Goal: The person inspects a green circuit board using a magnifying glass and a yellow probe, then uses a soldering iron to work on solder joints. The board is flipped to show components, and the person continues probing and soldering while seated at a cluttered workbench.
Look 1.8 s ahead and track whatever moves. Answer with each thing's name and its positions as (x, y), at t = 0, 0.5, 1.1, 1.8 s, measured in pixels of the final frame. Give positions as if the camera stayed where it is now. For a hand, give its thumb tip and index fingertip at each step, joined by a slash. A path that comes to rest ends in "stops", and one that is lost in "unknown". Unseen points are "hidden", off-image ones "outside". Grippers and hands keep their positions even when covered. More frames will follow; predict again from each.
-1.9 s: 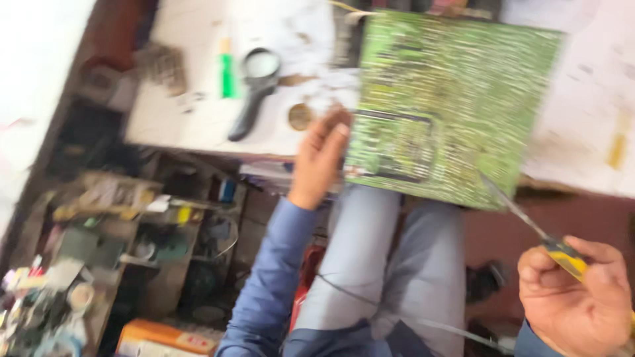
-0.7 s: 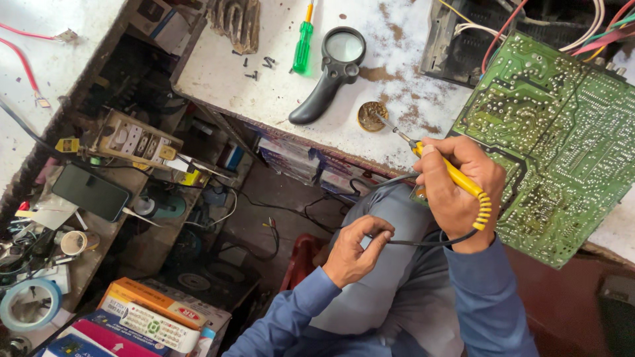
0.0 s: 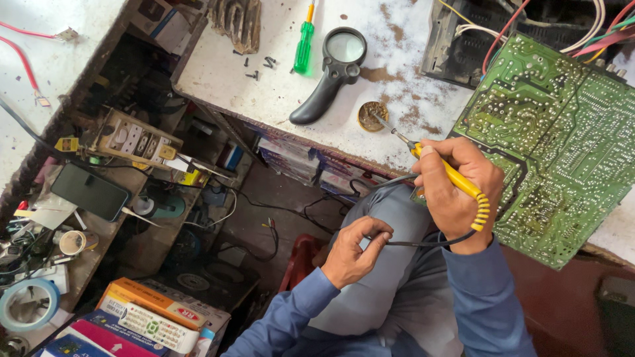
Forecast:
yellow soldering iron: (424, 155) (424, 155) (432, 157) (594, 281)
left hand: (386, 236)/(387, 233) (385, 236)/(387, 232) (389, 237)/(389, 233) (405, 223)/(406, 207)
right hand: (429, 149)/(423, 147) (431, 148)/(425, 150) (441, 150)/(433, 152) (621, 278)/(602, 287)

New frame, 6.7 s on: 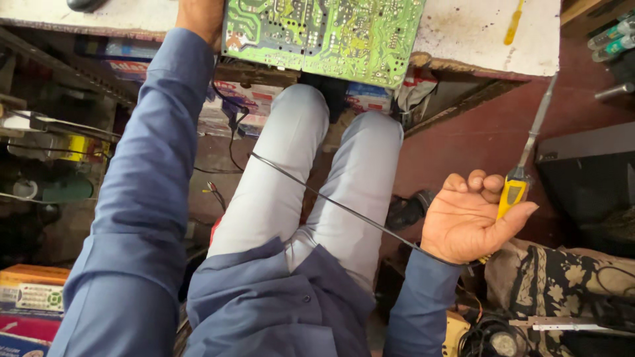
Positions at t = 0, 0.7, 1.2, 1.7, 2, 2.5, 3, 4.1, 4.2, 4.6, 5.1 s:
green circuit board: (325, 12) (332, 11) (331, 6) (331, 0) outside outside outside outside outside (303, 2) outside
yellow soldering iron: (514, 188) (463, 215) (453, 210) (461, 220) (465, 221) (465, 208) (433, 187) (389, 107) (384, 109) (409, 95) (407, 83)
right hand: (537, 212)/(502, 192) (488, 241)/(472, 209) (475, 235)/(459, 206) (482, 245)/(470, 213) (487, 245)/(475, 218) (486, 234)/(470, 213) (452, 212)/(442, 188) (362, 117)/(376, 111) (348, 117)/(368, 109) (367, 106)/(386, 94) (360, 93)/(388, 77)

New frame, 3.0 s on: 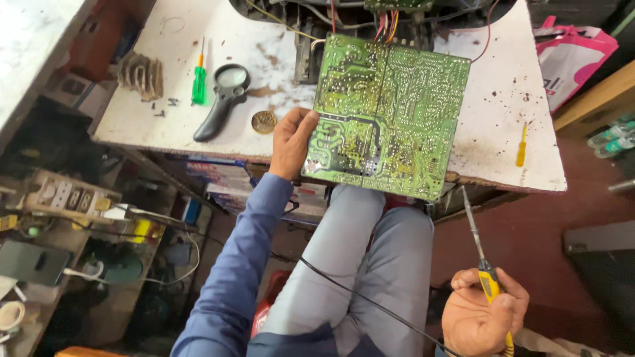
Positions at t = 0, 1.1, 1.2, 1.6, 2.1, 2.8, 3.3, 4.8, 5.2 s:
green circuit board: (387, 117) (380, 128) (379, 130) (376, 134) (374, 131) (377, 122) (383, 120) (386, 123) (392, 130)
yellow soldering iron: (488, 280) (448, 212) (445, 214) (464, 204) (466, 198) (467, 186) (473, 182) (429, 203) (399, 181)
left hand: (315, 114)/(319, 122) (311, 119)/(306, 134) (310, 120)/(306, 135) (312, 137)/(309, 118) (305, 102)/(328, 96) (302, 99)/(326, 98) (312, 102)/(334, 103) (314, 104)/(335, 107) (325, 110)/(342, 110)
right hand: (511, 304)/(497, 280) (425, 218)/(435, 214) (413, 218)/(430, 213) (427, 209)/(444, 202) (424, 201)/(449, 192) (428, 194)/(453, 183) (436, 191)/(462, 182) (452, 218)/(436, 201) (416, 190)/(406, 176)

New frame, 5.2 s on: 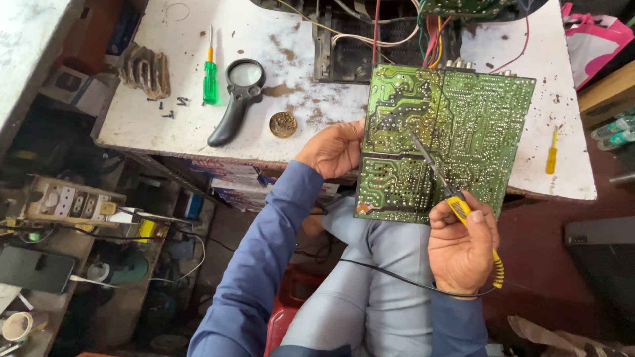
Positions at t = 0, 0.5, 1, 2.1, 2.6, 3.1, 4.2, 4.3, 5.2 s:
yellow soldering iron: (457, 204) (442, 195) (432, 192) stops
right hand: (478, 216)/(465, 200) (459, 202)/(450, 186) (450, 197)/(440, 189) (451, 202)/(440, 197) (447, 199)/(436, 197) stops

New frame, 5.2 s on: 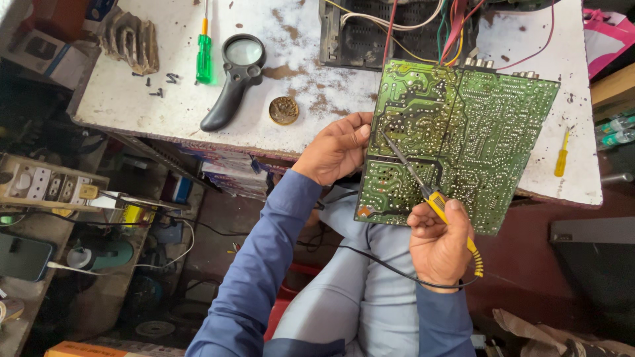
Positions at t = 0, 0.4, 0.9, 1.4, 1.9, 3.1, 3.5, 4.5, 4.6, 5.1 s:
yellow soldering iron: (436, 200) (437, 202) (434, 201) (445, 209) (534, 234) (316, 130) (399, 149) (430, 201) stops
left hand: (367, 127)/(385, 117) (366, 127)/(384, 117) (366, 128)/(383, 118) (364, 125)/(383, 118) (378, 124)/(395, 116) (355, 126)/(365, 130) (357, 129)/(374, 117) stops
right hand: (457, 204)/(436, 201) (456, 207)/(439, 203) (454, 205)/(437, 202) (468, 218)/(451, 211) (555, 247)/(541, 237) (310, 123)/(315, 117) (417, 153)/(412, 141) (445, 202)/(435, 201) stops

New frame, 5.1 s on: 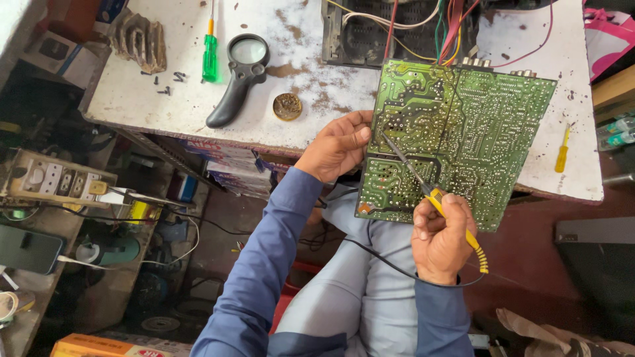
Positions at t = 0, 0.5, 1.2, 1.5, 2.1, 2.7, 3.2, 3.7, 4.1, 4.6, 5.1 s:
yellow soldering iron: (436, 197) (436, 199) (432, 200) (433, 202) (429, 205) (544, 230) (541, 245) (445, 204) (435, 200) (435, 201) (428, 209)
right hand: (452, 199)/(442, 197) (451, 202)/(442, 201) (449, 202)/(437, 201) (448, 205)/(439, 203) (447, 210)/(438, 208) (562, 240)/(548, 234) (564, 249)/(544, 246) (463, 207)/(447, 203) (452, 203)/(439, 199) (452, 204)/(439, 202) (445, 212)/(431, 208)

